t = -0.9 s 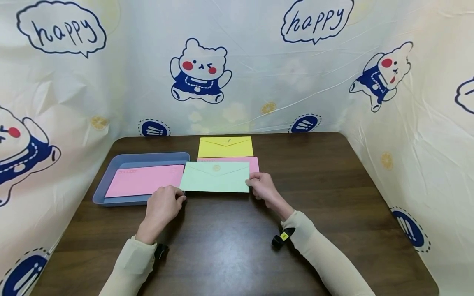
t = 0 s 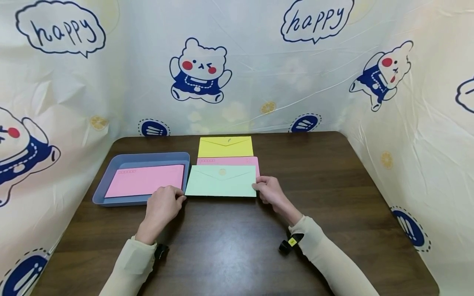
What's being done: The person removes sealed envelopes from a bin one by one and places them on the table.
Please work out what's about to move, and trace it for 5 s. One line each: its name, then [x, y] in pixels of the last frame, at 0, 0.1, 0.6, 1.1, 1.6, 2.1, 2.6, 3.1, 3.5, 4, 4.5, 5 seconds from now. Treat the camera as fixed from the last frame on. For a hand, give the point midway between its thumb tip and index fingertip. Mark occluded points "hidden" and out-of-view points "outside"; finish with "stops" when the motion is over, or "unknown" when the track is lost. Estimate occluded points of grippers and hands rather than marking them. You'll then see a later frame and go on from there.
mint green envelope: [222, 181] [223, 181] [225, 186] [224, 190] [224, 194] [226, 195] stops
right hand: [246, 187] [247, 187] [248, 190] [248, 194] [249, 198] [251, 199] stops

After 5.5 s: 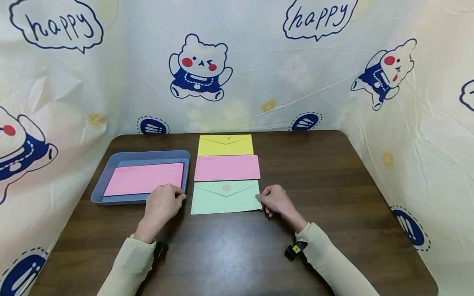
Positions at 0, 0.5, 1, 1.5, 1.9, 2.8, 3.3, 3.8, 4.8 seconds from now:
right hand: [252, 201] [252, 201] [252, 200] [254, 200] [254, 200] [254, 199] [253, 197] [250, 194] [228, 181]

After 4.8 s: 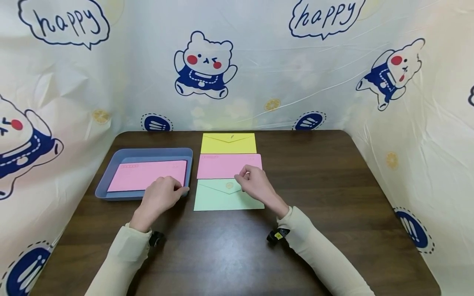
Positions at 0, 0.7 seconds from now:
left hand: [178, 194] [159, 182]
right hand: [231, 179] [215, 168]

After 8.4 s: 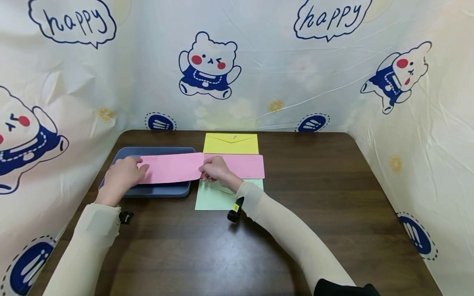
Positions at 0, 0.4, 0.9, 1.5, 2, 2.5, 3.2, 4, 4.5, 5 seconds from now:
pink envelope: [169, 169] [170, 169] [173, 169] [175, 169] [178, 168] [180, 168] [185, 167] [191, 167] [193, 167] [198, 168]
left hand: [136, 165] [157, 176] [180, 191] stops
right hand: [192, 172] [194, 172] [197, 173] [199, 173] [202, 173] [205, 172] [210, 172] [216, 173] [219, 172] [223, 174]

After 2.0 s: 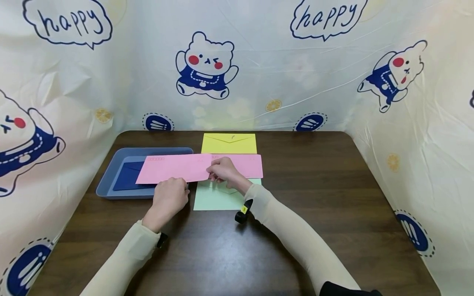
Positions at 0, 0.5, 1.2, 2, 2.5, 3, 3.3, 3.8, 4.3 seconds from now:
pink envelope: [176, 169] [178, 168] [183, 168] [189, 168] [191, 168] [196, 169] [198, 169] [202, 169] [205, 170]
right hand: [200, 173] [203, 172] [208, 172] [214, 173] [218, 172] [221, 174] [223, 174] [228, 175] [232, 176]

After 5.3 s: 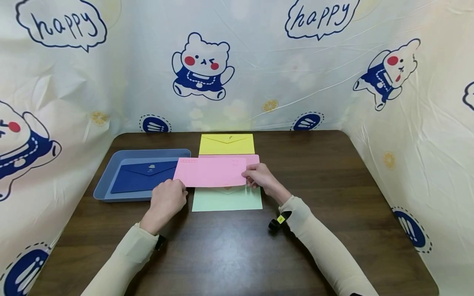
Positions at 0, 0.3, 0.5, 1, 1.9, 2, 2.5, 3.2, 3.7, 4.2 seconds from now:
pink envelope: [211, 172] [215, 172] [217, 173] [220, 173] [227, 174] [229, 175] [235, 177] [242, 179] [246, 180] [252, 181]
right hand: [236, 177] [239, 176] [240, 177] [244, 177] [251, 178] [253, 178] [259, 181] [266, 183] [270, 184] [275, 184]

